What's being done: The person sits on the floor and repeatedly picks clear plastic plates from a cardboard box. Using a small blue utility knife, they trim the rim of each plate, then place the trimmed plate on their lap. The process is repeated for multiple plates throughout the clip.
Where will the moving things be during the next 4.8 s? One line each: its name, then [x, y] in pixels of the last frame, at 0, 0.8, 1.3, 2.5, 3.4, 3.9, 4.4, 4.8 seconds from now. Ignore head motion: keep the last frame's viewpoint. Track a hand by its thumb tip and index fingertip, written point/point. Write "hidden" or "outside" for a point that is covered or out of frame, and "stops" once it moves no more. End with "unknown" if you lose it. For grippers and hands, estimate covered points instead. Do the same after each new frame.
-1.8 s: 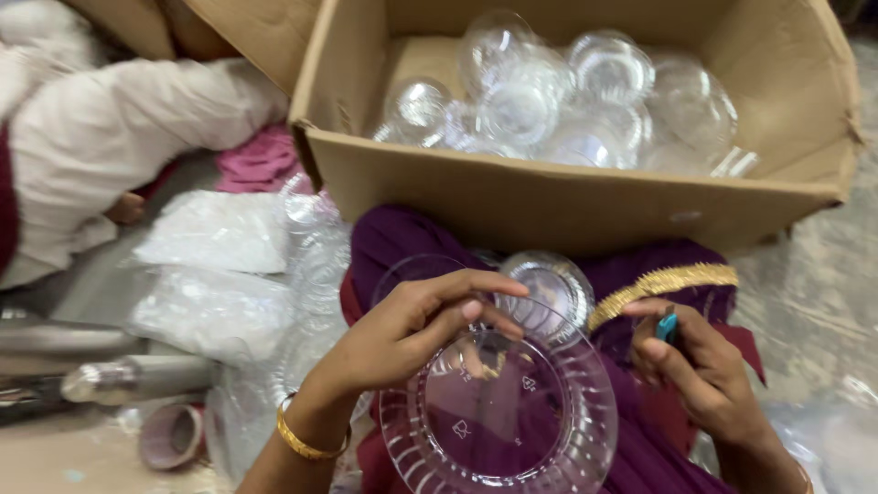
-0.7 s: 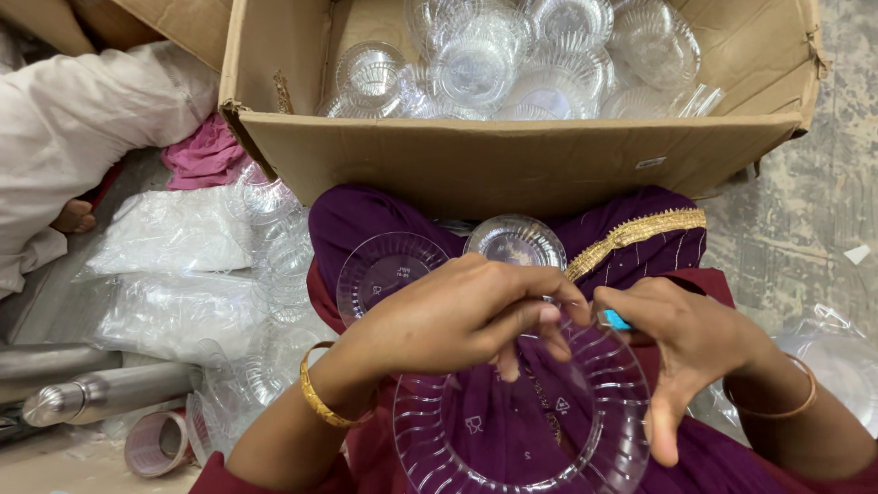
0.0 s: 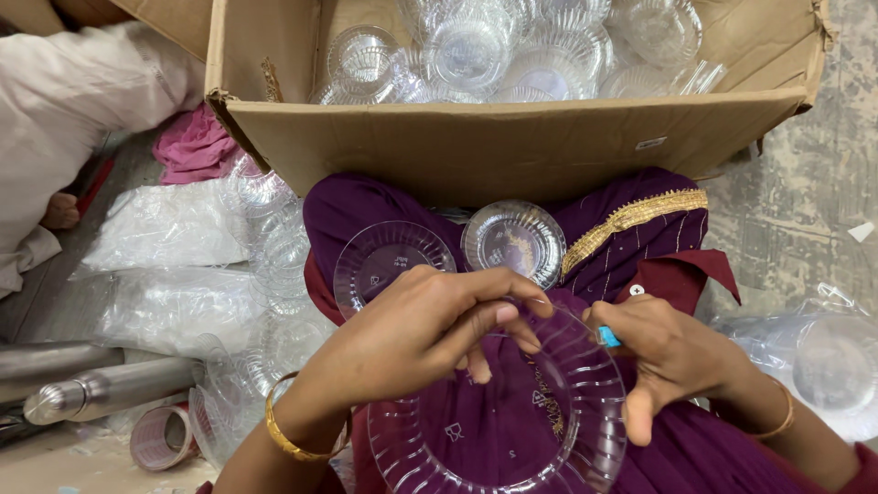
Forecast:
small blue utility knife: [608, 336] [580, 381] [494, 294] [456, 231] [450, 259] [415, 282] [597, 204] [520, 268]
clear fluted plastic plate: [497, 409] [458, 408] [323, 335] [313, 203] [326, 232] [286, 227] [256, 210] [391, 234]
left hand: [513, 310]/[542, 300] [431, 306]/[465, 294] [194, 256]/[233, 226] [301, 262]/[317, 202] [309, 286]/[322, 230] [309, 282]/[298, 222] [282, 262]/[270, 203] [378, 296]/[373, 234]
right hand: [645, 446]/[596, 342] [589, 472]/[567, 363] [475, 351]/[469, 302] [384, 326]/[445, 243] [394, 338]/[441, 266] [388, 302]/[415, 271] [538, 199]/[575, 156] [482, 256]/[477, 231]

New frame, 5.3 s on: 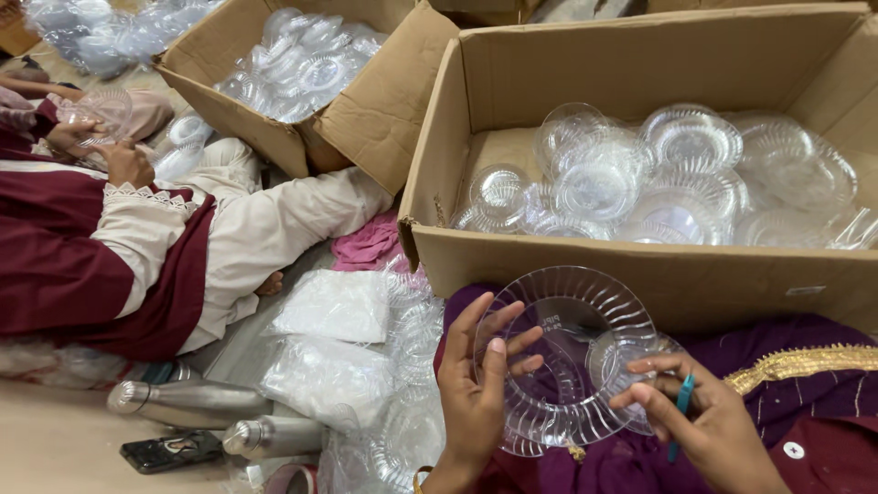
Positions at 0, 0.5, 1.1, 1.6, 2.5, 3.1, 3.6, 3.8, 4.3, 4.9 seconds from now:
small blue utility knife: [682, 409] [706, 399] [718, 447] [646, 451] [636, 469] outside outside [786, 421] [733, 397] [667, 390]
clear fluted plastic plate: [565, 357] [568, 423] [575, 464] outside outside outside [811, 351] hidden hidden hidden
clear fluted plastic plate: [528, 394] [528, 394] [528, 394] [528, 394] [528, 394] [528, 394] [528, 394] [521, 401] [503, 364] [550, 354]
left hand: [498, 340]/[490, 296] [540, 369]/[560, 339] [558, 391]/[579, 372] [516, 406]/[545, 407] [570, 439]/[605, 445] [550, 437]/[596, 440] [491, 349]/[476, 328] [492, 376]/[482, 360] [460, 340]/[461, 333] [489, 341]/[481, 322]
right hand: [640, 391]/[635, 371] [663, 404]/[652, 354] [657, 440]/[639, 378] [649, 480]/[627, 459] outside/[616, 468] outside outside [751, 413]/[773, 400] [699, 390]/[710, 377] [626, 371]/[612, 357]

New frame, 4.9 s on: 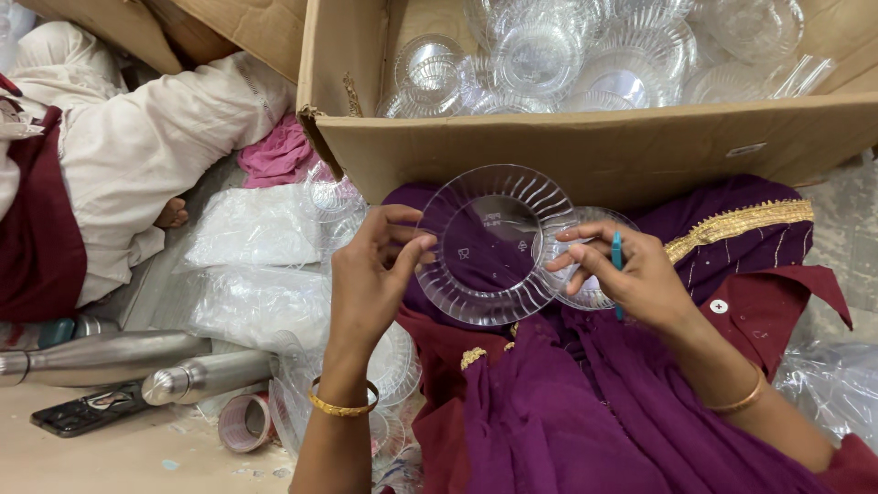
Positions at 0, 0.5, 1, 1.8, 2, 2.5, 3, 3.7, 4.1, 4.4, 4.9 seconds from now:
small blue utility knife: [617, 263] [629, 274] [594, 207] [579, 167] [626, 187] [688, 212] [778, 318] [767, 341] [780, 366] [772, 387] [739, 329]
clear fluted plastic plate: [497, 244] [513, 252] [477, 272] [380, 259] [455, 281] [602, 335] [664, 365] [667, 385] [662, 392] [644, 386] [654, 384]
small clear plastic plates: [593, 258] [593, 258] [599, 267] [512, 223] [552, 225] [597, 234] stops
left hand: [426, 239]/[415, 219] [436, 225]/[436, 223] [416, 215]/[416, 211] [328, 195]/[344, 185] [415, 209]/[432, 199] [572, 274]/[618, 248] [699, 279]/[714, 296] [701, 284]/[717, 305] [706, 293]/[719, 311] [681, 289]/[695, 304] [690, 289]/[706, 309]
right hand: [576, 250]/[561, 238] [593, 262]/[576, 263] [570, 236]/[572, 209] [547, 173]/[550, 174] [588, 182]/[593, 181] [654, 209]/[671, 186] [814, 409]/[772, 329] [831, 442]/[748, 336] [820, 455]/[752, 357] [789, 437]/[776, 381] [810, 427]/[735, 336]

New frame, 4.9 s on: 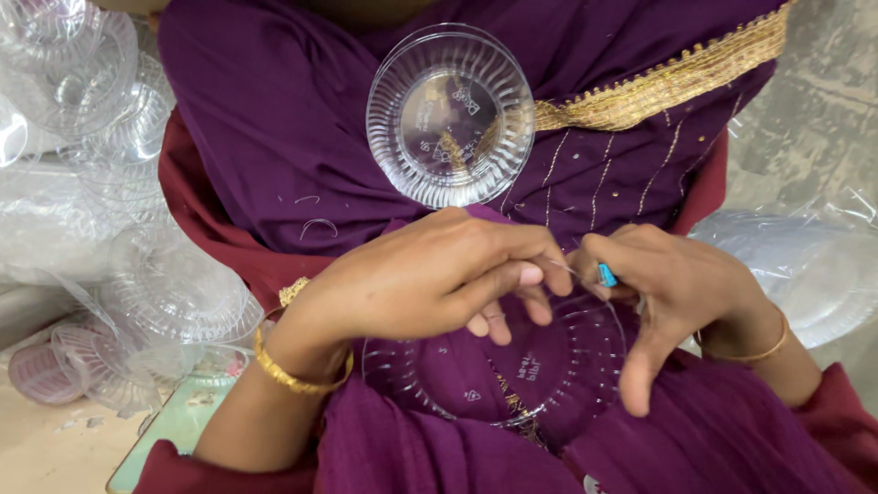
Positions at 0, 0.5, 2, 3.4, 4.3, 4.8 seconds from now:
small blue utility knife: [606, 276] [605, 291] [629, 110] [752, 174] [739, 208] [757, 211]
stack of clear fluted plates: hidden hidden hidden [638, 114] [640, 170] [636, 163]
clear fluted plastic plate: hidden hidden hidden [574, 160] [577, 165] [235, 142]
left hand: [538, 268]/[559, 287] [539, 273]/[561, 292] outside [485, 101]/[502, 79] [496, 93]/[510, 71] [3, 80]/[16, 37]
right hand: [649, 406]/[600, 284] [648, 420]/[591, 289] [601, 97]/[601, 104] [730, 134]/[738, 111] [721, 174]/[719, 148] [733, 176]/[742, 150]

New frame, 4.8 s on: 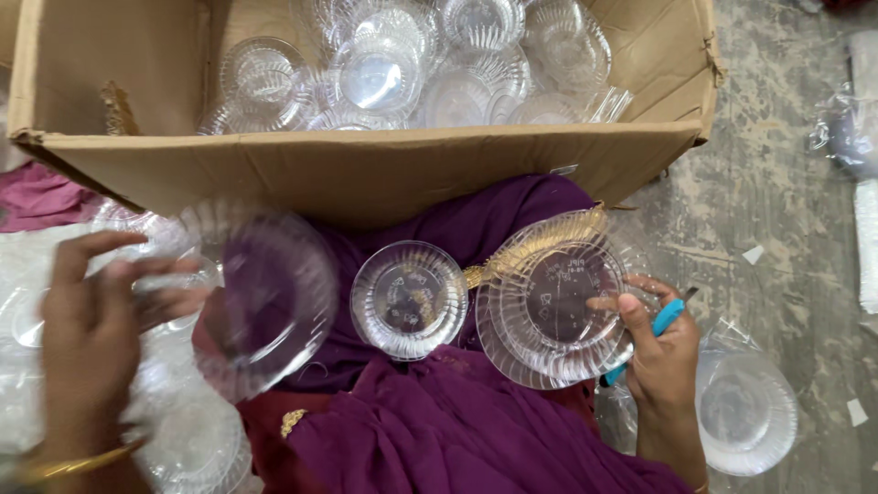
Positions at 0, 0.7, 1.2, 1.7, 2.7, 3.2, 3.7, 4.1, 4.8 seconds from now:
small blue utility knife: [657, 327] [678, 327] [626, 350] [624, 362] [604, 378] [604, 392] [604, 416] [619, 437] [627, 374]
stack of clear fluted plates: [560, 299] [560, 290] [527, 343] [472, 416] [507, 452] [501, 452] [491, 456] [485, 439] [527, 435]
left hand: [118, 263]/[134, 239] [473, 276]/[476, 253] [480, 291]/[493, 276] [481, 338]/[510, 320] [528, 369]/[564, 367] [514, 369]/[557, 361] [502, 374]/[542, 351] [484, 355]/[519, 333] [513, 356]/[555, 329]
right hand: [627, 301]/[631, 283] [672, 281]/[665, 275] [580, 328]/[594, 291] [623, 375]/[598, 337] outside/[574, 379] outside/[579, 385] [601, 477]/[580, 418] [595, 477]/[592, 417] outside/[600, 379]

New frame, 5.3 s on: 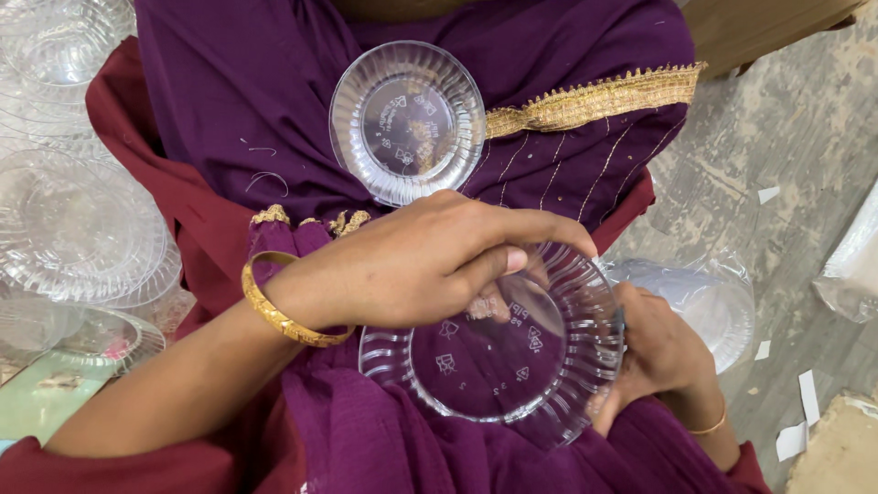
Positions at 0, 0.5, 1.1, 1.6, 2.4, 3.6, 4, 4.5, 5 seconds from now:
small blue utility knife: [610, 320] [601, 341] [625, 325] [652, 308] [608, 306] [622, 302] [611, 297] [591, 304] [566, 273]
stack of clear fluted plates: [491, 340] [474, 346] [462, 354] [485, 324] [415, 321] [421, 316] [424, 317] [435, 323] [443, 332]
left hand: [521, 262]/[592, 242] [504, 270]/[565, 242] [496, 275]/[557, 246] [452, 254]/[515, 192] [425, 257]/[533, 207] [482, 238]/[509, 233] [498, 243]/[537, 261] [517, 250]/[527, 270] [533, 257]/[537, 281]
right hand: [599, 434]/[599, 309] [568, 388]/[579, 341] [561, 389]/[570, 356] [612, 330]/[622, 307] [550, 319]/[555, 277] [556, 298]/[567, 282] [550, 299]/[560, 273] [590, 419]/[581, 318] [586, 419]/[528, 266]

